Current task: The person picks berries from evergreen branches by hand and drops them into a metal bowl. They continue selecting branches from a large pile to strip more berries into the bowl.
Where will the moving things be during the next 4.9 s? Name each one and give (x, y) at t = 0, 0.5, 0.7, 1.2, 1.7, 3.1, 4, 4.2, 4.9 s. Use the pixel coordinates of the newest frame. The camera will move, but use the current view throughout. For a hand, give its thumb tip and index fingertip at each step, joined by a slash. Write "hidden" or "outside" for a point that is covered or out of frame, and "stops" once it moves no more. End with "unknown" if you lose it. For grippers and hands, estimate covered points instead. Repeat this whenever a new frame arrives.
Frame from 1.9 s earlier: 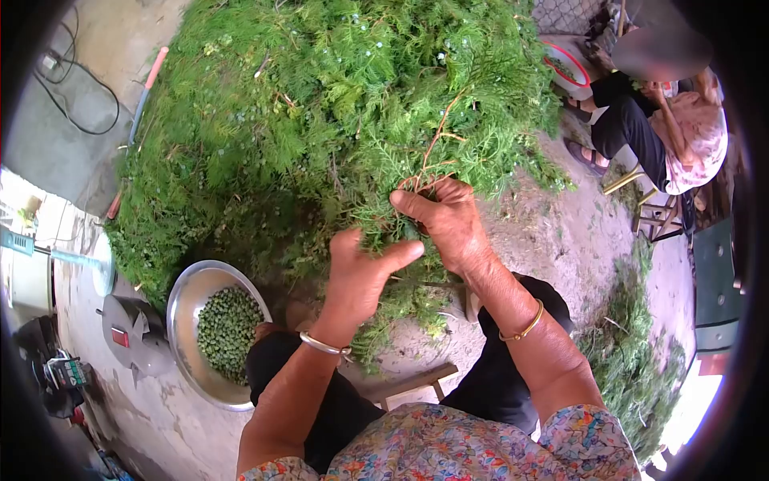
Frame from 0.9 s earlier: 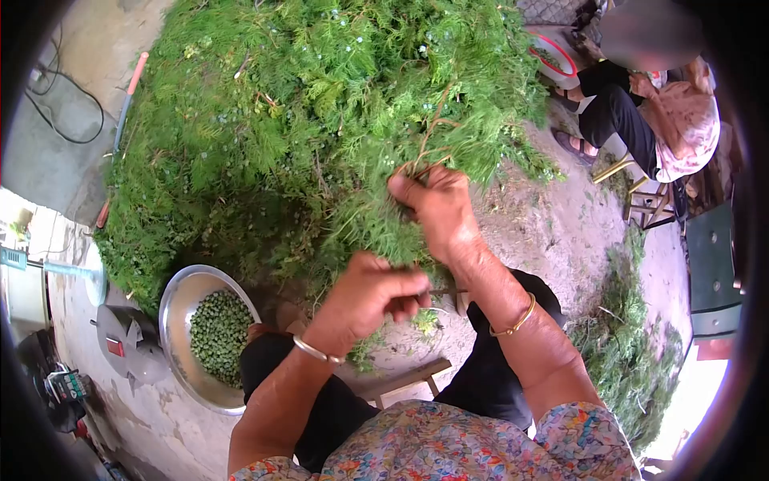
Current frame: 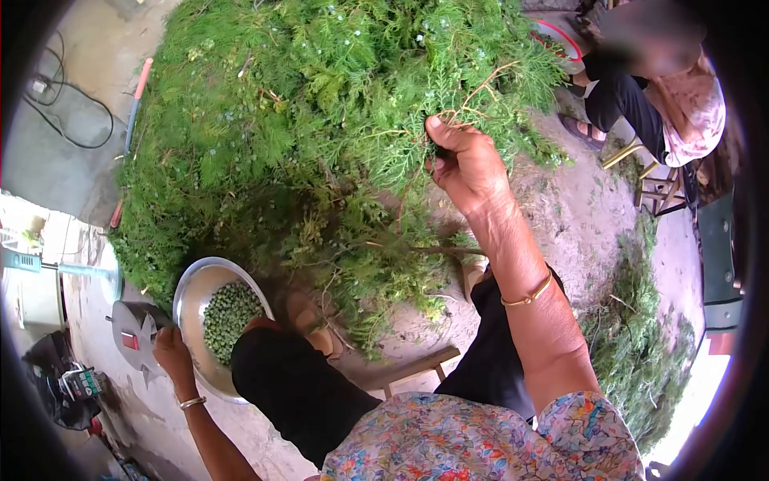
evergreen branch with thin reddish stem: (451, 114) (440, 111) (452, 114) (445, 119) (397, 142) hidden hidden hidden hidden
long evergreen branch with pale berries: hidden hidden hidden hidden hidden (338, 300) (361, 270) (365, 269) (329, 189)
small green sprig with berry: (292, 248) (257, 265) hidden hidden hidden hidden hidden hidden hidden
left hand: (173, 326)/(173, 331) (241, 248)/(259, 248) (196, 291)/(188, 285) (368, 261)/(365, 251) (300, 166)/(336, 164) (265, 196)/(278, 203) (329, 299)/(320, 299) (333, 304)/(323, 303) (296, 222)/(303, 218)
right hand: (430, 116)/(438, 125) (427, 115)/(429, 116) (439, 110)/(445, 122) (452, 114)/(450, 118) (380, 170)/(392, 165) (693, 276)/(695, 276) (453, 182)/(455, 176) (460, 169)/(460, 170) (409, 190)/(416, 192)

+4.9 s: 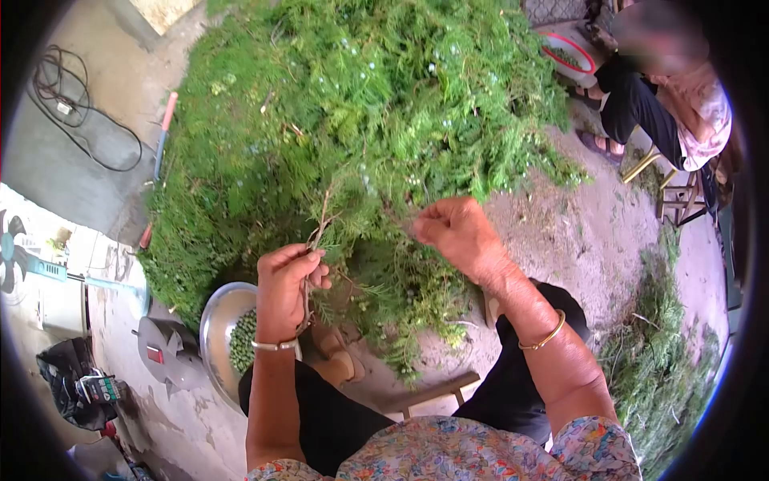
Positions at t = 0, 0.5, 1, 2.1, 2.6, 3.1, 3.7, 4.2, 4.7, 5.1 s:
long evergreen branch with pale berries: (342, 228) (398, 171) (380, 182) (351, 247) (349, 251) (351, 255) (354, 258) (346, 258) (364, 245) (357, 250)
left hand: (314, 257)/(321, 253) (373, 264)/(383, 260) (337, 247)/(326, 230) (250, 230)/(258, 231) (333, 244)/(319, 234) (245, 227)/(249, 230) (309, 233)/(294, 229) (305, 237)/(297, 237) (220, 235)/(241, 222) (308, 240)/(311, 243)
right hand: (417, 227)/(426, 228) (393, 190)/(374, 203) (379, 232)/(403, 225) (379, 278)/(397, 273) (384, 278)/(399, 272) (387, 284)/(402, 277) (389, 285)/(398, 276) (390, 283)/(401, 277) (393, 279)/(413, 274) (388, 279)/(404, 274)

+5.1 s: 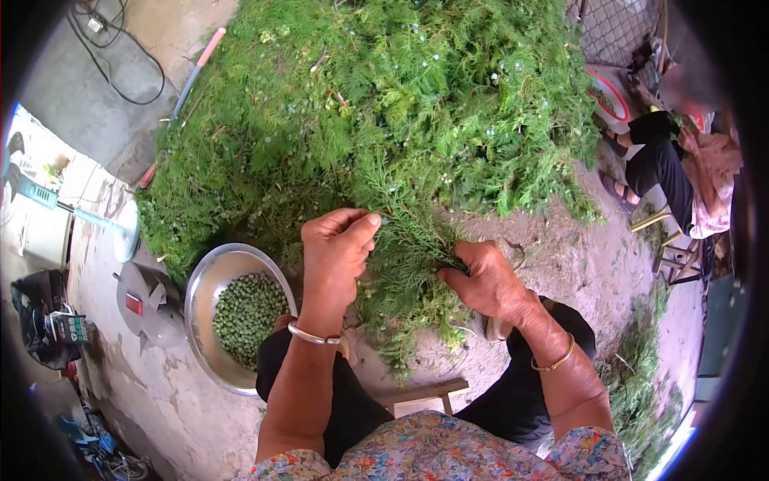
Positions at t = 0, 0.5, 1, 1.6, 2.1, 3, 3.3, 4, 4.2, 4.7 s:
long evergreen branch with pale berries: (421, 238) (426, 233) (429, 235) (442, 222) (444, 217) (442, 197) (436, 195) (467, 194) (459, 197) (445, 200)
handful of green berries: hidden hidden hidden hidden hidden hidden hidden (259, 211) (302, 228) hidden
left hand: (374, 215)/(374, 220) (390, 241)/(386, 239) (389, 235)/(386, 232) (337, 199)/(344, 194) (383, 242)/(379, 242) (318, 191)/(322, 200) (346, 215)/(340, 216) (248, 192)/(256, 185) (275, 199)/(306, 203) (372, 216)/(369, 213)
right hand: (446, 273)/(461, 271) (453, 269)/(467, 262) (456, 270)/(469, 264) (483, 256)/(480, 243) (486, 252)/(483, 241) (468, 241)/(475, 208) (477, 237)/(471, 209) (497, 236)/(494, 206) (490, 230)/(490, 203) (481, 234)/(482, 206)

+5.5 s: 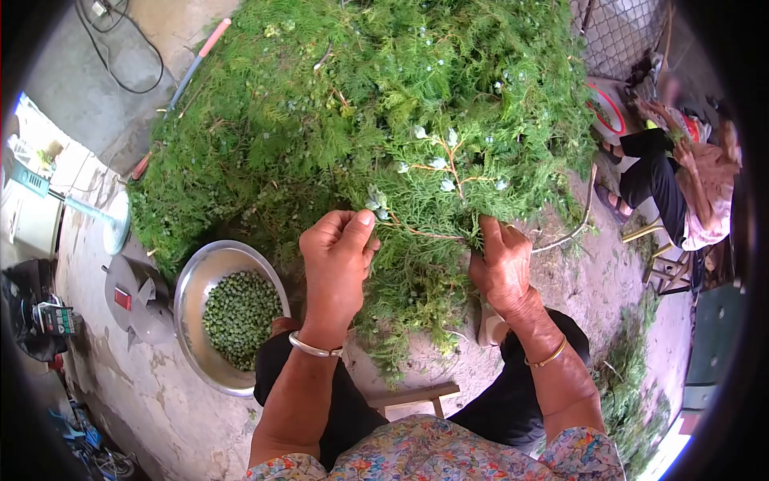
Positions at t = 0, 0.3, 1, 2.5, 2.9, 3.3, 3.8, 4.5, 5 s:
long evergreen branch with pale berries: (449, 210) (464, 204) (443, 223) (452, 220) (451, 222) (451, 217) (447, 224) (514, 180) (496, 210)
handful of green berries: hidden (303, 217) hidden hidden hidden hidden hidden (258, 241) hidden
left hand: (370, 212)/(370, 227) (291, 198)/(301, 196) (371, 207)/(368, 214) (381, 229)/(378, 223) (396, 249)/(387, 242) (395, 239)/(383, 258) (402, 249)/(382, 267) (246, 209)/(261, 216) (202, 308)/(184, 300)
right hand: (486, 249)/(481, 218) (491, 248)/(493, 217) (481, 253)/(476, 234) (489, 255)/(487, 218) (491, 256)/(485, 220) (492, 254)/(487, 228) (490, 254)/(485, 236) (503, 222)/(512, 222) (496, 224)/(504, 245)

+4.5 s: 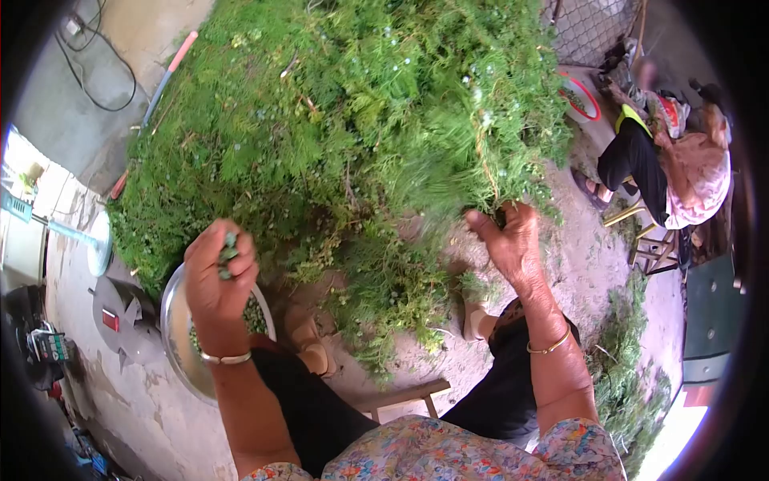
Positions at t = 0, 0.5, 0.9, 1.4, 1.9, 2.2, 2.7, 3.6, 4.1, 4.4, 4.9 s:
long evergreen branch with pale berries: (481, 174) (461, 206) (429, 178) (423, 184) (440, 198) (435, 201) (421, 218) (422, 233) (421, 227) (424, 228) (410, 237)
left hand: (214, 225)/(228, 230) (185, 324)/(168, 317) (350, 278)/(333, 237) (392, 194)/(387, 175) (405, 214)/(387, 183) (377, 196)/(365, 189) (348, 184)/(355, 196) (369, 204)/(377, 206) (340, 192)/(345, 199) (272, 182)/(290, 183) (378, 219)/(368, 206)
right hand: (472, 217)/(482, 216) (462, 221)/(472, 241) (435, 222)/(449, 198) (421, 228)/(453, 191) (443, 212)/(459, 232) (442, 211)/(462, 227) (436, 225)/(455, 236) (438, 242)/(466, 252) (439, 236)/(467, 246) (442, 235)/(464, 243) (431, 243)/(449, 243)

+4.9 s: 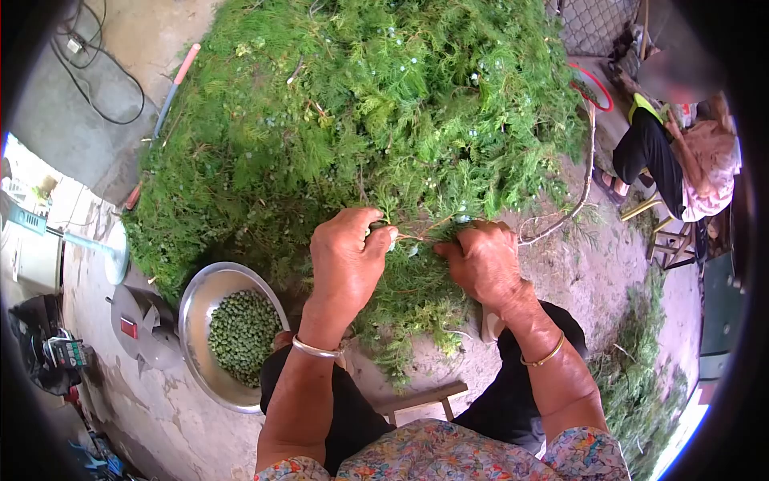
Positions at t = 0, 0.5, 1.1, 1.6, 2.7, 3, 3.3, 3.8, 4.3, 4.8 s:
long evergreen branch with pale berries: (421, 244) (433, 238) (435, 236) (428, 238) (453, 232) (443, 235) (443, 240) (436, 240) (433, 241) (450, 211)
handful of green berries: (297, 215) (301, 220) (330, 231) hidden hidden hidden hidden hidden hidden (248, 247)
left hand: (387, 228)/(376, 215) (293, 198)/(302, 190) (334, 193)/(340, 208) (400, 228)/(393, 219) (389, 227)/(395, 226) (430, 240)/(424, 231) (427, 242)/(423, 242) (421, 247)/(411, 233) (426, 249)/(422, 245) (242, 218)/(251, 216)
right hand: (443, 249)/(462, 249) (454, 244)/(472, 248) (455, 244)/(474, 249) (448, 246)/(473, 254) (466, 243)/(485, 248) (457, 249)/(474, 251) (455, 254)/(468, 256) (450, 252)/(465, 256) (450, 253)/(465, 257) (466, 229)/(482, 240)

